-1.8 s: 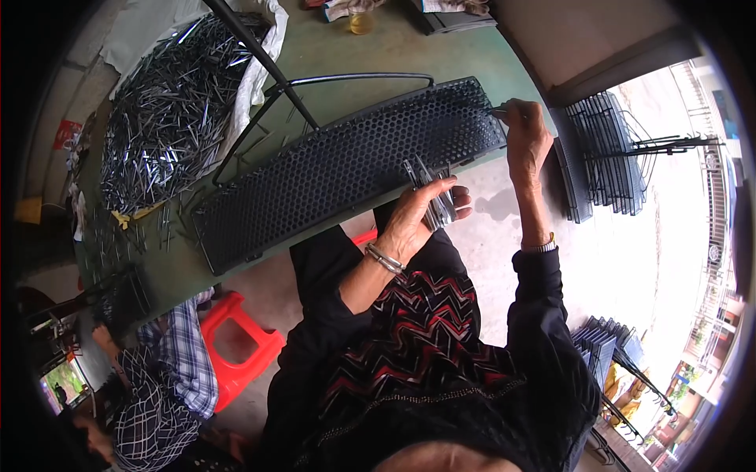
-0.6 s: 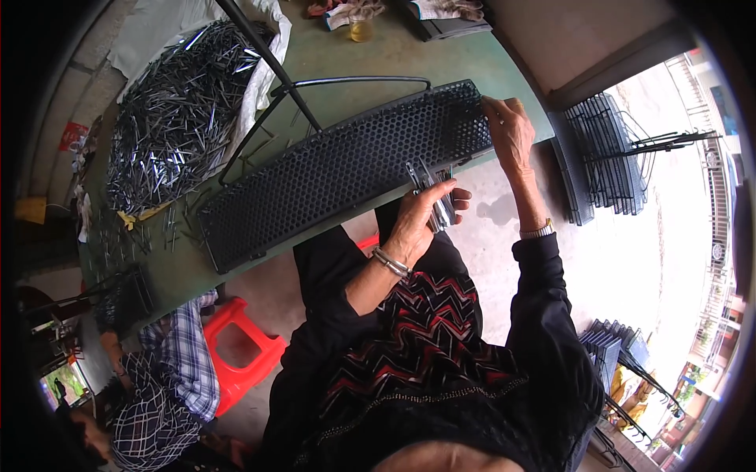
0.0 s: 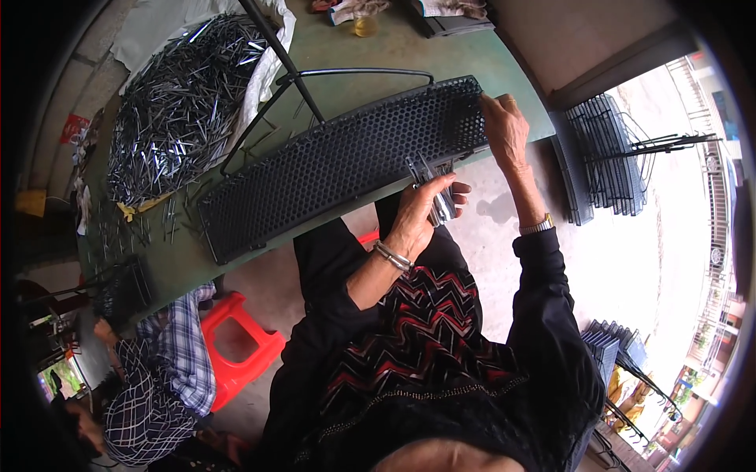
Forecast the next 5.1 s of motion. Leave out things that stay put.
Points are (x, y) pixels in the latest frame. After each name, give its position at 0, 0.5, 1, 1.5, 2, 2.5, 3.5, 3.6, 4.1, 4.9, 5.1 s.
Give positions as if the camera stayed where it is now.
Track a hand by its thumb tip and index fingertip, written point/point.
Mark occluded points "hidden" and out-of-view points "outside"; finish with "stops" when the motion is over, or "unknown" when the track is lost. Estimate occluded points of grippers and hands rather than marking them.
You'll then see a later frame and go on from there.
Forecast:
bundle of thin metal strips: (432, 191) (434, 189) (439, 190) (450, 196) (449, 203) (455, 195) (446, 192) stops
thin metal strip: hidden (446, 172) (499, 113) (491, 112) hidden hidden hidden hidden hidden hidden hidden
thin metal strip: hidden hidden hidden hidden (459, 175) (504, 117) (488, 113) (482, 107) hidden hidden hidden
thin metal strip: hidden hidden hidden hidden hidden hidden hidden hidden hidden (449, 156) (447, 100)
left hand: (451, 176)/(454, 177) (452, 178)/(458, 176) (460, 181)/(459, 184) (475, 193)/(471, 193) (473, 201)/(469, 206) (480, 189)/(474, 195) (471, 185)/(467, 185) (470, 183)/(466, 184) (472, 185)/(467, 191) (469, 185)/(464, 187) (471, 183)/(467, 182)
right hand: (483, 103)/(484, 96) (458, 167)/(458, 167) (516, 110)/(517, 110) (505, 109)/(506, 107) (465, 162)/(463, 159) (521, 114)/(521, 116) (492, 110)/(492, 111) (492, 103)/(491, 104) (474, 95)/(475, 94) (458, 137)/(460, 134) (469, 90)/(475, 93)

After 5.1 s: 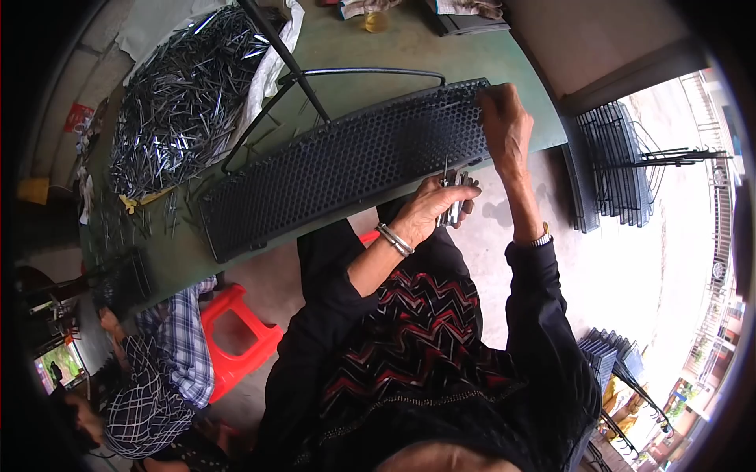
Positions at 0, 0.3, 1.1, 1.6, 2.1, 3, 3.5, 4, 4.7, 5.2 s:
bundle of thin metal strips: (452, 197) (454, 198) (442, 199) (423, 198) (420, 194) (429, 182) (428, 185) (426, 181) (437, 184) (435, 184)
thin metal strip: (458, 104) (440, 110) (440, 110) hidden hidden hidden hidden hidden hidden hidden
thin metal strip: hidden hidden hidden hidden hidden hidden (454, 174) (448, 172) (459, 106) hidden
left hand: (478, 192)/(474, 190) (475, 193)/(473, 193) (457, 183)/(461, 184) (437, 179)/(444, 184) (433, 173)/(440, 182) (444, 165)/(448, 170) (445, 168)/(451, 170) stops
right hand: (481, 95)/(488, 98) (469, 83)/(478, 85) (455, 92)/(463, 90) (446, 147)/(436, 121) (451, 184)/(438, 160) (464, 95)/(465, 87) (452, 156)/(452, 157) (454, 152)/(451, 155) (477, 92)/(475, 88) (470, 96)/(466, 91)

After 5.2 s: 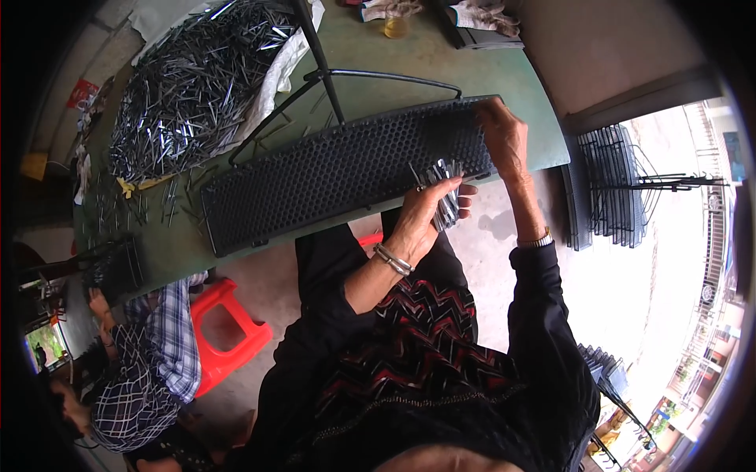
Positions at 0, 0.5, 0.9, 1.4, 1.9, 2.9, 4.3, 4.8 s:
thin metal strip: hidden hidden (462, 179) (460, 181) (490, 152) hidden hidden hidden
thin metal strip: hidden hidden hidden hidden hidden hidden (458, 170) (507, 125)
right hand: (483, 110)/(479, 104) (482, 131)/(483, 123) (469, 170)/(466, 170) (470, 168)/(466, 166) (500, 145)/(498, 141) (489, 117)/(490, 115) (468, 172)/(466, 173) (526, 126)/(523, 124)

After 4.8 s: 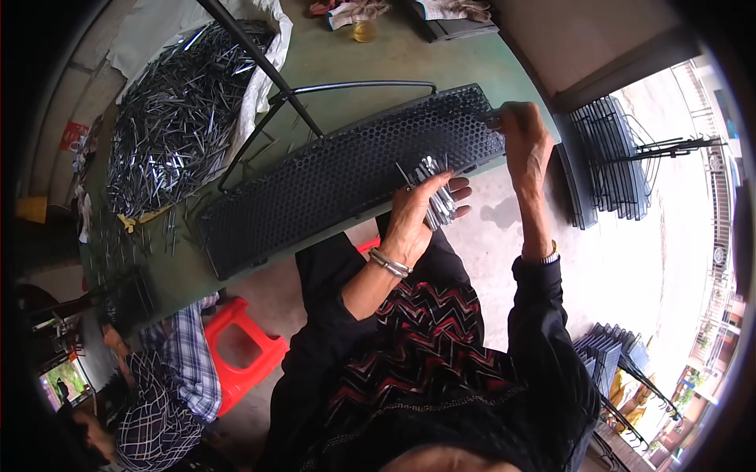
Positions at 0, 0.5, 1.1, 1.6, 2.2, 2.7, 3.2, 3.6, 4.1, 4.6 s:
thin metal strip: hidden hidden hidden hidden hidden hidden hidden hidden (464, 193) (497, 121)
left hand: (443, 175)/(451, 174) (453, 181)/(459, 180) (453, 181)/(456, 181) (448, 180)/(452, 183) (449, 178)/(453, 180) (453, 178)/(460, 178) (456, 178)/(463, 178) stops
right hand: (506, 112)/(504, 111) (492, 106)/(491, 106) (484, 104)/(485, 103) (475, 110)/(475, 104) (475, 114)/(478, 111) (489, 139)/(488, 138) (487, 114)/(490, 112) (469, 168)/(470, 169) (473, 171)/(471, 173) (513, 115)/(511, 115)

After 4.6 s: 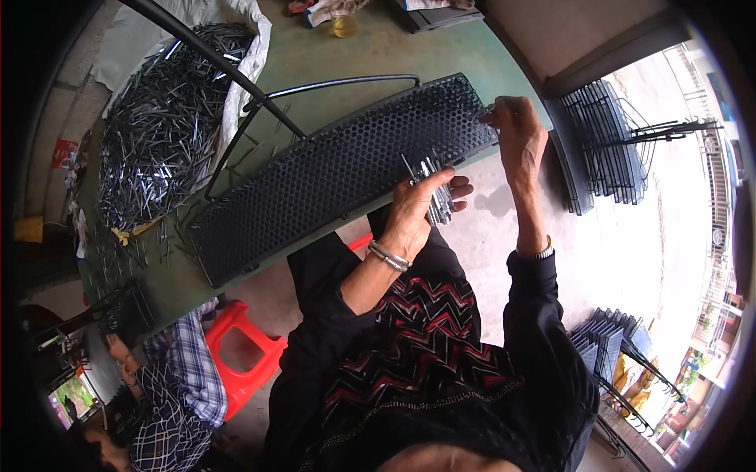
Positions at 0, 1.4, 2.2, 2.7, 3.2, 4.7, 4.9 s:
left hand: (449, 172)/(456, 171) (451, 175)/(456, 174) (448, 173)/(454, 173) (448, 175)/(453, 173) (457, 176)/(461, 175) (464, 175)/(465, 178) (464, 176)/(466, 179)
right hand: (502, 104)/(500, 104) (477, 114)/(480, 111) (480, 109)/(486, 110) (462, 150)/(468, 154) (510, 110)/(508, 109) (493, 116)/(495, 112) (485, 122)/(488, 118)

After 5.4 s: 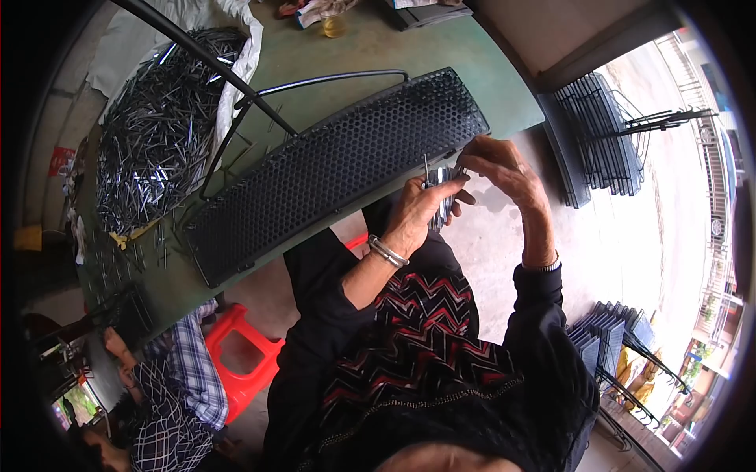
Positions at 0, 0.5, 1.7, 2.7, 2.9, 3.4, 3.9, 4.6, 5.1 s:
thin metal strip: (457, 172) (488, 111) hidden hidden hidden hidden hidden hidden hidden
thin metal strip: hidden hidden hidden hidden (448, 166) (487, 116) (482, 117) hidden hidden
left hand: (465, 180)/(465, 180) (456, 175)/(457, 175) (455, 175)/(456, 171) (452, 171)/(452, 172) (451, 173)/(453, 171) (447, 168)/(451, 168) (452, 171)/(454, 173) (455, 175)/(454, 175) (456, 178)/(458, 176)
right hand: (466, 161)/(464, 161) (508, 109)/(505, 107) (477, 137)/(477, 136) (478, 124)/(481, 115) (458, 166)/(458, 158) (508, 114)/(508, 114) (500, 116)/(499, 111) (483, 120)/(482, 115) (474, 163)/(471, 165)

